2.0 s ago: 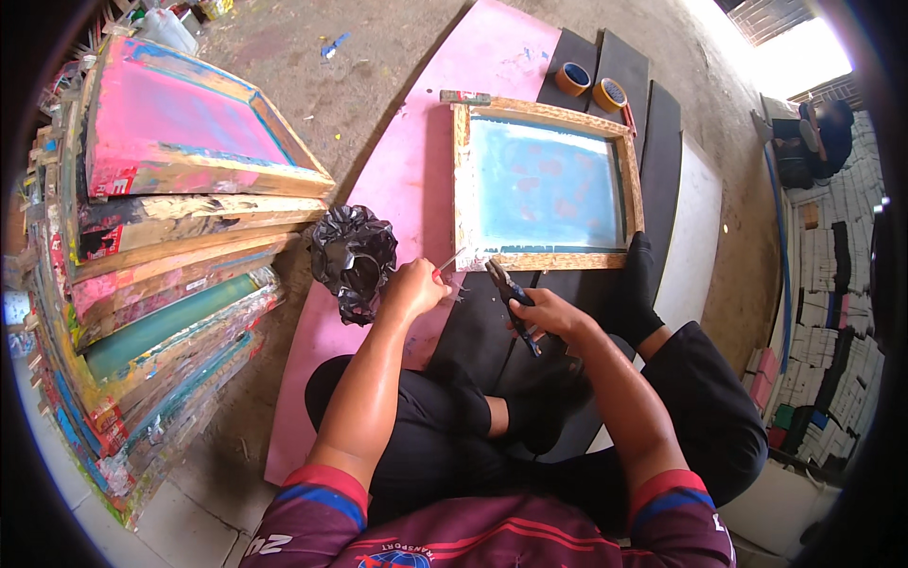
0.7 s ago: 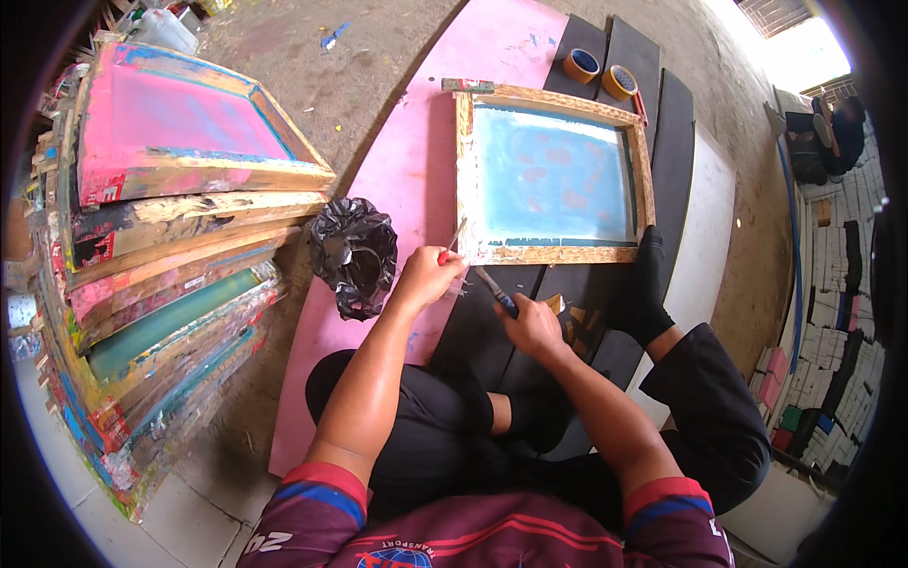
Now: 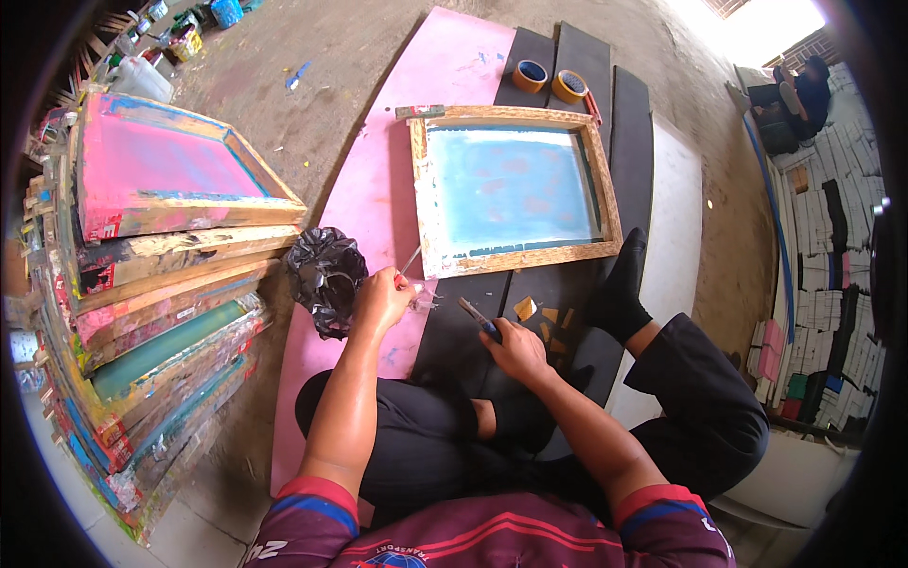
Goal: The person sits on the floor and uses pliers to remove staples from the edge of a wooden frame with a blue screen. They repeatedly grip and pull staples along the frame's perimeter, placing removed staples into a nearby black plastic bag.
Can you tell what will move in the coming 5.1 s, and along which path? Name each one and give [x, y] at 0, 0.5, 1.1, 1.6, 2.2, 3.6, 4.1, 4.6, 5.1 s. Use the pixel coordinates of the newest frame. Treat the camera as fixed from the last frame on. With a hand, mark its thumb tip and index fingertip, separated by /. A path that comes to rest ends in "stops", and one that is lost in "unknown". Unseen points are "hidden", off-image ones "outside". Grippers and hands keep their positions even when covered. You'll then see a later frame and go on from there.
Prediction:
red-handled screwdriver: [403, 273] [415, 271] [416, 270] [414, 266] [412, 269] [314, 270] [468, 263] [505, 271] [505, 279]
left hand: [416, 287]/[402, 289] [429, 282]/[419, 283] [429, 280]/[411, 266] [429, 281]/[410, 266] [427, 281]/[409, 267] [326, 271]/[329, 282] [426, 262]/[414, 255] [439, 266]/[421, 249] [427, 252]/[417, 238]
right hand: [481, 335]/[493, 326] [477, 344]/[495, 325] [458, 265]/[465, 253] [512, 253]/[513, 252] [517, 264]/[521, 257] [338, 283]/[331, 266] [470, 275]/[474, 260] [523, 263]/[520, 247] [526, 269]/[526, 259]

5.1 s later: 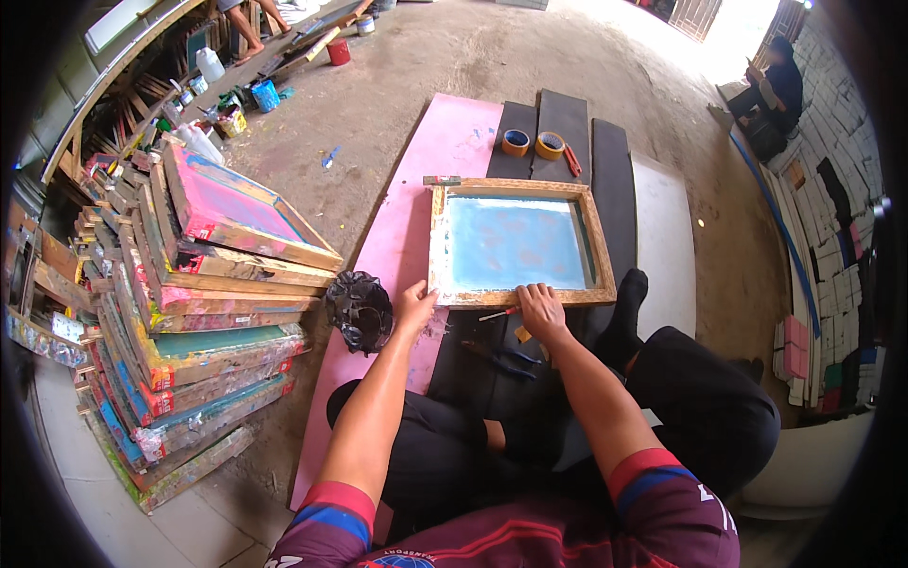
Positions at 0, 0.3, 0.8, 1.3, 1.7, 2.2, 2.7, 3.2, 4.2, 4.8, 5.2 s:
wooden frame with blue screen: [518, 243] [537, 251] [537, 257] [535, 266] stops
red-handled screwdriver: [506, 312] [518, 318] [514, 318] [504, 307] [467, 316] stops
left hand: [439, 294]/[432, 285] [452, 290]/[445, 276] [441, 302]/[437, 287] [434, 303]/[433, 294] [439, 306]/[438, 302] [437, 307]/[436, 305] [438, 309]/[440, 309] stops
right hand: [524, 302]/[523, 294] [533, 314]/[534, 298] [524, 318]/[528, 306] [508, 314]/[516, 309] [475, 328]/[482, 317] [473, 326]/[469, 314] [475, 327]/[476, 317] [469, 325]/[468, 313] [470, 331]/[461, 315] [473, 331]/[466, 318] [472, 329]/[465, 323]

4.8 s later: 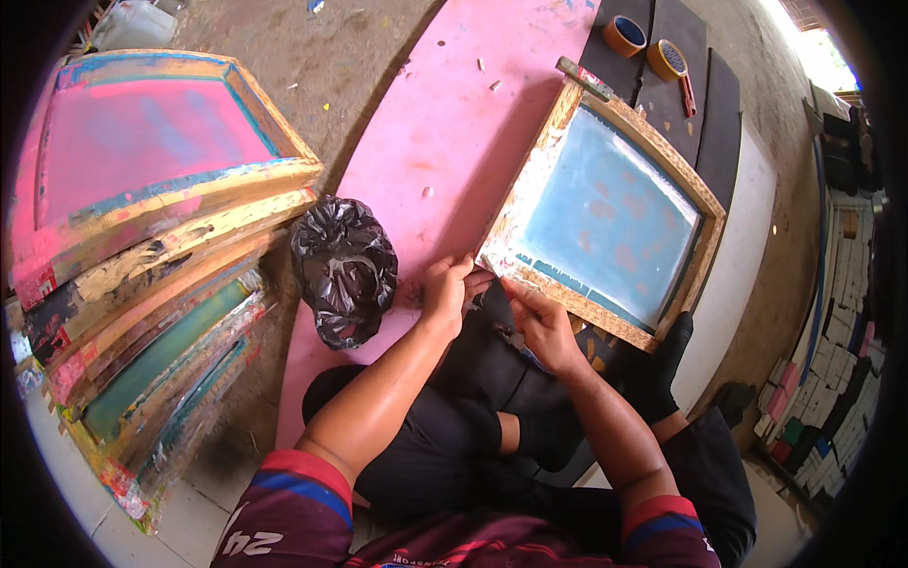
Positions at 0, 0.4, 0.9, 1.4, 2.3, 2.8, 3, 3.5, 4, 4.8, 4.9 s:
right hand: [515, 306]/[507, 282] [515, 304]/[504, 286] [526, 292]/[512, 276] [519, 307]/[514, 281] [512, 304]/[511, 280] [515, 299]/[512, 273] [516, 297]/[507, 278] [522, 305]/[518, 280] [510, 312]/[509, 282] [514, 293]/[511, 264] [521, 288]/[507, 271]

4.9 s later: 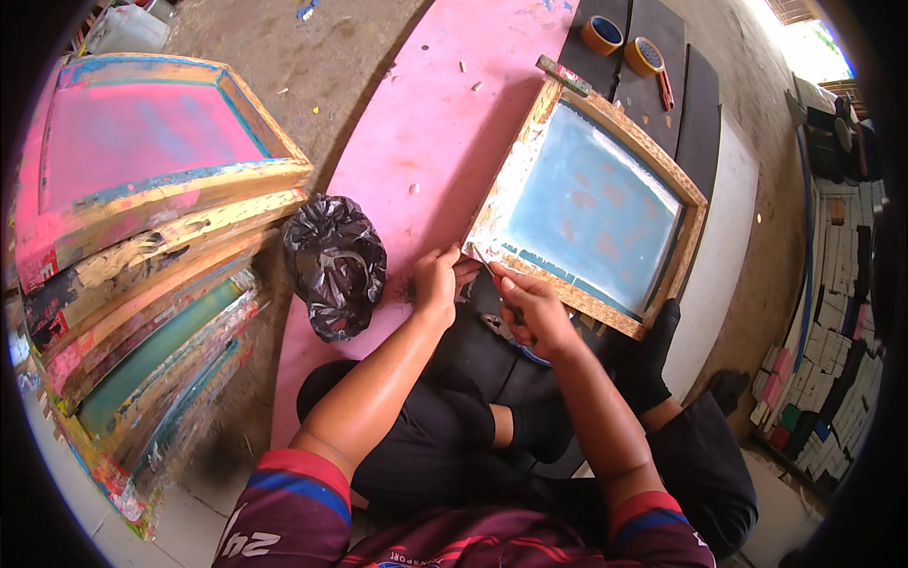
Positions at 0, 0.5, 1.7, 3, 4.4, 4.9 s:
red-handled screwdriver: [490, 268] [497, 273] [493, 267] [494, 251] [504, 248] [500, 238]
right hand: [507, 279]/[494, 263] [513, 301]/[509, 278] [504, 292]/[502, 264] [509, 280]/[504, 256] [515, 273]/[512, 253] [513, 271]/[508, 250]

